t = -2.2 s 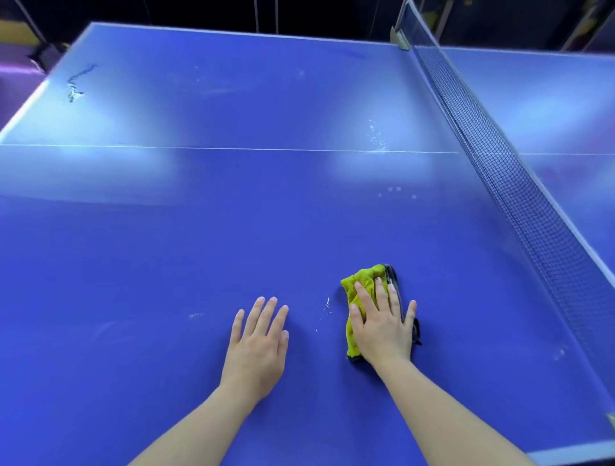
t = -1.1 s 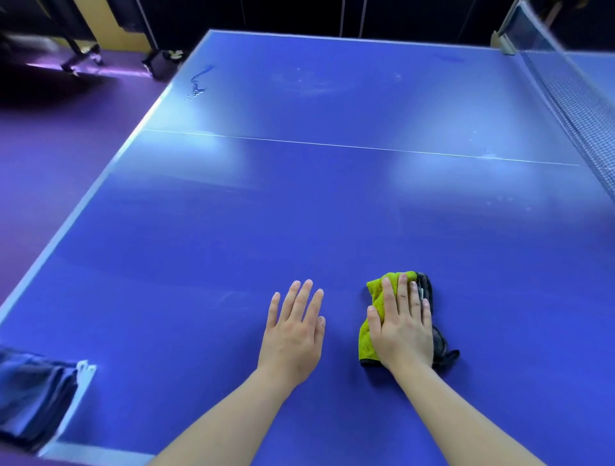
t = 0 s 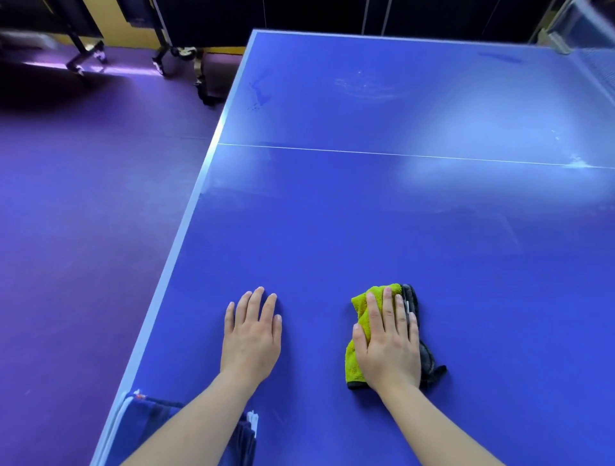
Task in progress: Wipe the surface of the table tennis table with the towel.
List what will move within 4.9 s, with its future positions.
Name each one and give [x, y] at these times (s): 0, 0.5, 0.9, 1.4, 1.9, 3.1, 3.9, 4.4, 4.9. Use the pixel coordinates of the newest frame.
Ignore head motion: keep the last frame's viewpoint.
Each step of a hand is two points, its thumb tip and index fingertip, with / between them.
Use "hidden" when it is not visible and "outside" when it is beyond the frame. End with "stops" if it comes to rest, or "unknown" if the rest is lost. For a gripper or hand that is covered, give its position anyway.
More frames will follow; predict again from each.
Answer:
yellow-green and gray towel: [387, 336] [334, 328] [218, 313] [164, 311] [198, 318] [263, 333] [490, 407] outside outside
left hand: [274, 319]/[268, 304] [203, 306]/[202, 293] [105, 316]/[109, 301] [70, 331]/[80, 317] [73, 337]/[92, 316] [179, 336]/[185, 318] [441, 407]/[418, 391] outside/[579, 393] outside
right hand: [361, 327]/[376, 297] [309, 319]/[324, 290] [191, 306]/[211, 277] [134, 311]/[151, 280] [177, 313]/[191, 282] [240, 335]/[246, 303] [476, 401]/[463, 362] outside outside

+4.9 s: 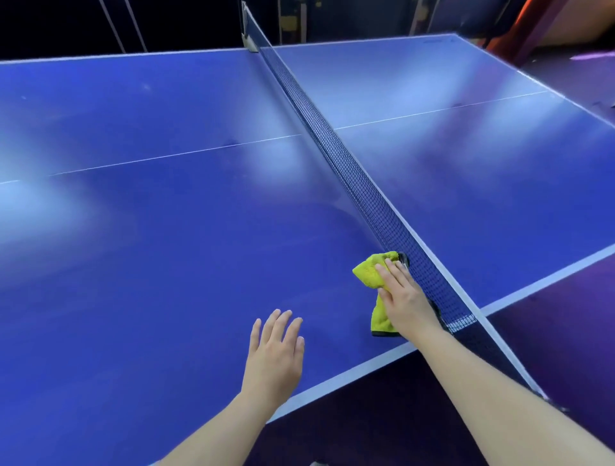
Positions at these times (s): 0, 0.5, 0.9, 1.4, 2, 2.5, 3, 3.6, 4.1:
yellow-green and gray towel: [395, 294] [393, 297] [337, 323] [203, 375] [68, 432] outside outside outside outside
left hand: [297, 342]/[296, 331] [316, 342]/[312, 328] [252, 364]/[251, 345] [111, 428]/[123, 401] outside outside outside outside outside
right hand: [382, 288]/[379, 267] [376, 296]/[374, 273] [323, 320]/[327, 295] [205, 365]/[219, 333] [88, 419]/[106, 380] outside outside outside outside

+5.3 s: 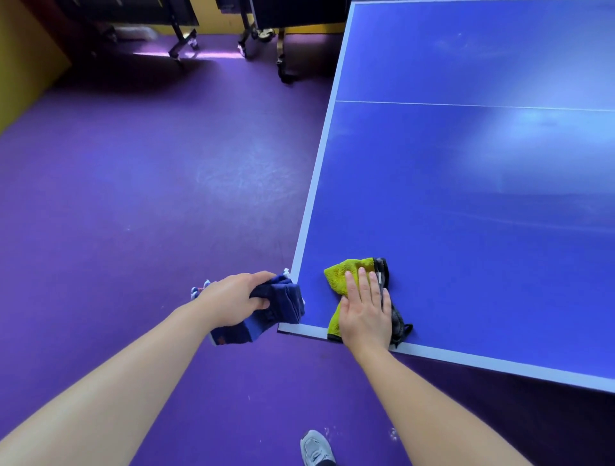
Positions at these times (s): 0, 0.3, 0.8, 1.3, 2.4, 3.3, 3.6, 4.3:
yellow-green and gray towel: [363, 301] [411, 307] [470, 309] [478, 309] [479, 309] [479, 309] [480, 308] [575, 323]
folded dark blue net with white trim: [250, 309] [318, 314] [369, 309] [391, 308] [344, 317] [333, 307] [339, 309] [339, 309]
left hand: [265, 298]/[278, 282] [329, 298]/[349, 286] [382, 292]/[405, 286] [400, 294]/[411, 290] [356, 304]/[365, 295] [314, 285]/[310, 278] [350, 268]/[349, 256] [503, 318]/[486, 302]
right hand: [350, 299]/[353, 276] [395, 304]/[399, 281] [453, 305]/[458, 281] [461, 306]/[465, 282] [372, 327]/[365, 286] [367, 294]/[385, 287] [429, 286]/[441, 269] [537, 318]/[527, 292]

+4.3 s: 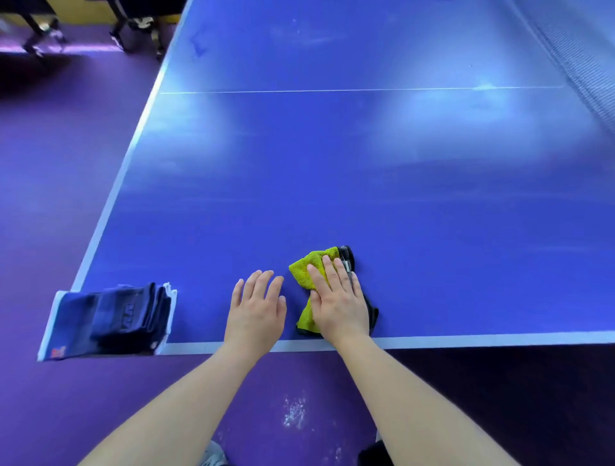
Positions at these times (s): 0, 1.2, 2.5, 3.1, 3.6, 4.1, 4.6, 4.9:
yellow-green and gray towel: [331, 291] [597, 287] outside outside [587, 107] [576, 96] [558, 92] [565, 101]
left hand: [278, 297]/[274, 284] [532, 275]/[515, 263] [592, 217]/[569, 209] [529, 158]/[512, 154] stops
right hand: [316, 291]/[313, 267] [567, 288]/[557, 264] outside [594, 148]/[585, 135] [563, 112]/[561, 98] [554, 98]/[552, 85] [533, 96]/[531, 84] [540, 106]/[537, 93]

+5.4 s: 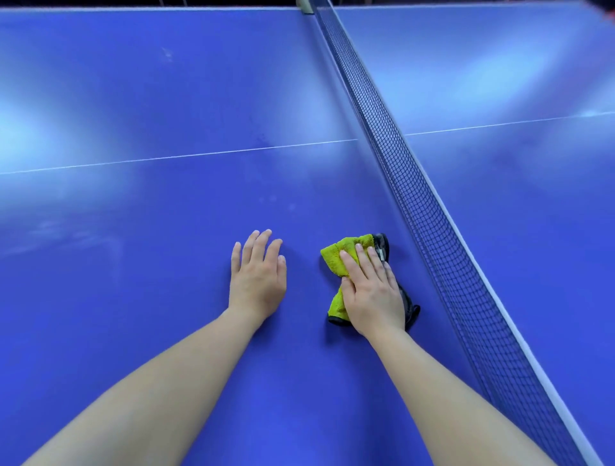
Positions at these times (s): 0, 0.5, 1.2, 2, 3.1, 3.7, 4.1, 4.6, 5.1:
yellow-green and gray towel: [365, 281] [402, 414] outside [323, 310] [297, 168] [276, 195] [284, 289] [292, 440] outside
left hand: [279, 259]/[275, 248] [292, 393]/[285, 362] outside [223, 308]/[220, 286] [217, 251]/[213, 238] [212, 252]/[212, 240] [199, 251]/[207, 243] [165, 414]/[174, 385] outside
right hand: [348, 278]/[345, 252] [380, 414]/[374, 372] outside/[364, 465] [303, 306]/[302, 274] [281, 163]/[282, 145] [260, 192]/[259, 171] [266, 287]/[266, 262] [269, 441]/[270, 394] outside

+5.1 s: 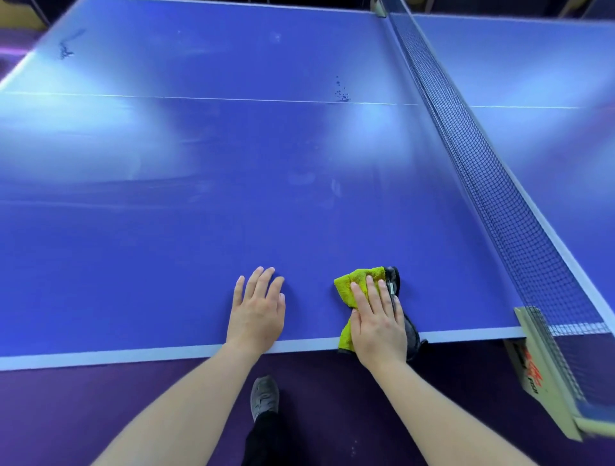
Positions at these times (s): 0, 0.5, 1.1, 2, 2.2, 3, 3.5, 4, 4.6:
yellow-green and gray towel: [376, 312] [345, 275] [329, 180] [324, 116] [318, 117] [304, 169] [301, 250] [304, 309] [267, 263]
left hand: [277, 296]/[275, 284] [270, 265]/[267, 255] [261, 169]/[259, 161] [262, 159]/[260, 155] [261, 159]/[260, 155] [258, 153]/[260, 153] [239, 226]/[241, 219] [222, 301]/[224, 284] [198, 261]/[200, 247]
right hand: [358, 311]/[358, 286] [328, 272]/[328, 247] [315, 177]/[316, 159] [312, 112]/[313, 100] [307, 112]/[309, 100] [292, 166]/[294, 153] [286, 248]/[288, 228] [285, 307]/[289, 282] [249, 259]/[253, 236]

